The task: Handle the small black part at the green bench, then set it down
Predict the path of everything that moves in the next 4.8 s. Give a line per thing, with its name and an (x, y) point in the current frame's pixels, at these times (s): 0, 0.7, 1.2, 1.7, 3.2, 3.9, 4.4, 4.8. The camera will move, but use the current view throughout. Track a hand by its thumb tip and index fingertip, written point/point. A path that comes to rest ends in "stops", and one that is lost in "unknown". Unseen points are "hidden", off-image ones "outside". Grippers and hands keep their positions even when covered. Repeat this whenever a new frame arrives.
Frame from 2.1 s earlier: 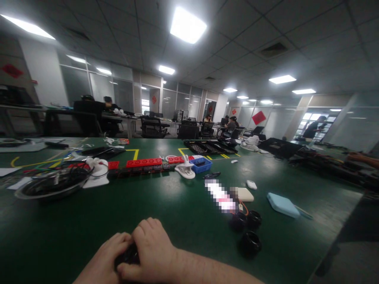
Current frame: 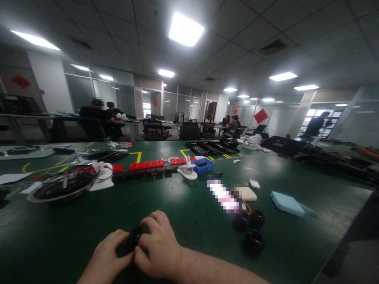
small black round part: (131, 241) (134, 248) (130, 253) (125, 256) (130, 247) (133, 247) (132, 248) (130, 252)
left hand: (133, 250)/(132, 249) (136, 256)/(132, 257) (134, 260)/(134, 255) (133, 258)/(132, 259) (128, 254)/(132, 250) (130, 256)/(133, 254) (130, 256)/(134, 251) (124, 258)/(132, 254)
right hand: (137, 252)/(139, 246) (127, 261)/(145, 241) (134, 248)/(140, 239) (120, 271)/(127, 254) (131, 259)/(135, 251) (130, 255)/(139, 239) (134, 255)/(135, 240) (129, 262)/(126, 249)

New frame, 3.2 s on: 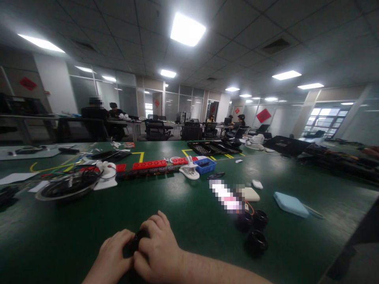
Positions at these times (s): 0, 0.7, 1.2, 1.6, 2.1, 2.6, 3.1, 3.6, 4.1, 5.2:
left hand: (132, 252)/(136, 248) (134, 254)/(136, 252) (134, 254)/(138, 249) (128, 256)/(135, 252) (133, 252)/(135, 249) (141, 250)/(135, 248) (137, 253)/(137, 248) (138, 252)/(137, 250) (137, 253)/(137, 250) (134, 252)/(138, 251)
right hand: (135, 257)/(139, 249) (134, 253)/(143, 238) (137, 253)/(139, 239) (133, 259)/(130, 247) (136, 258)/(138, 255) (140, 241)/(146, 238) (134, 251)/(145, 237) (133, 251)/(145, 239) (131, 251)/(139, 242) (126, 259)/(130, 245)

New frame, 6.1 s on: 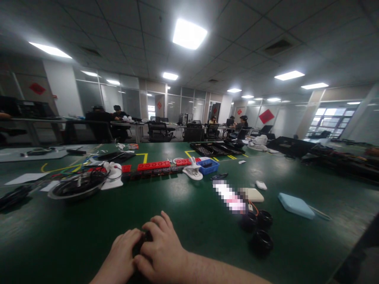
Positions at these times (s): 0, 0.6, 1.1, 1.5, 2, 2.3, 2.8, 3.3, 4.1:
left hand: (136, 251)/(146, 241) (139, 253)/(147, 239) (140, 250)/(144, 243) (142, 250)/(145, 244) (143, 253)/(147, 245) (143, 256)/(149, 245) (143, 256)/(147, 249) (140, 251)/(145, 248) (143, 248)/(140, 247)
right hand: (135, 264)/(140, 253) (139, 255)/(145, 232) (144, 250)/(148, 232) (148, 249)/(145, 232) (146, 249)/(143, 235) (140, 254)/(140, 240) (139, 261)/(138, 244) (134, 277)/(141, 263) (145, 249)/(156, 253)

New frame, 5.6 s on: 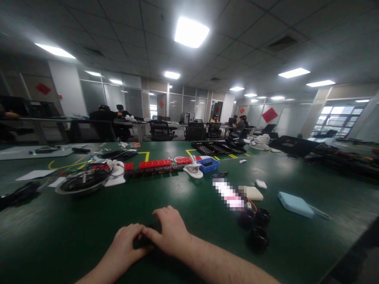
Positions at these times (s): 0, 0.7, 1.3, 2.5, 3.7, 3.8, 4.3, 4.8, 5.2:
right hand: (144, 231)/(153, 218) (142, 235)/(152, 232) (150, 236)/(144, 232) (148, 238)/(151, 238) (142, 243)/(157, 232) (143, 242)/(155, 232) (145, 244)/(154, 233) (149, 246)/(145, 237) (147, 245)/(145, 234)

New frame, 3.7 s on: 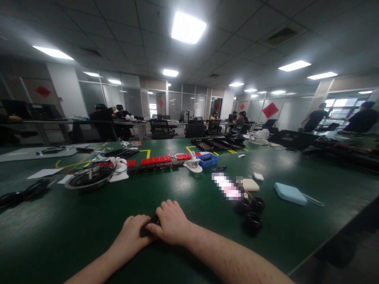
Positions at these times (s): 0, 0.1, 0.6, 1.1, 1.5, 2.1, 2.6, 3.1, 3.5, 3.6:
left hand: (156, 232)/(152, 230) (155, 232)/(152, 230) (155, 232)/(153, 231) (154, 234)/(154, 230) (153, 232)/(153, 228) (151, 231)/(152, 227) (149, 229)/(148, 226) (154, 226)/(148, 227) stops
right hand: (146, 228)/(159, 219) (147, 227)/(158, 219) (149, 229)/(157, 219) (152, 230)/(148, 223) (151, 230)/(148, 220) (150, 229)/(148, 220) (148, 232)/(148, 228) (154, 219)/(156, 219) (148, 225)/(159, 216) (147, 227)/(159, 215)

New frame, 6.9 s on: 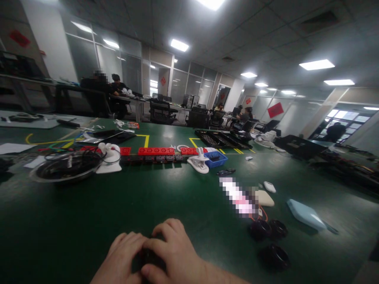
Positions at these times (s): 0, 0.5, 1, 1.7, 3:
small black round part: (147, 260) (147, 253) (150, 251) (152, 254) (146, 256)
right hand: (142, 275)/(144, 249) outside/(142, 271) (153, 262)/(154, 265) (137, 279)/(159, 250) (142, 273)/(147, 249)

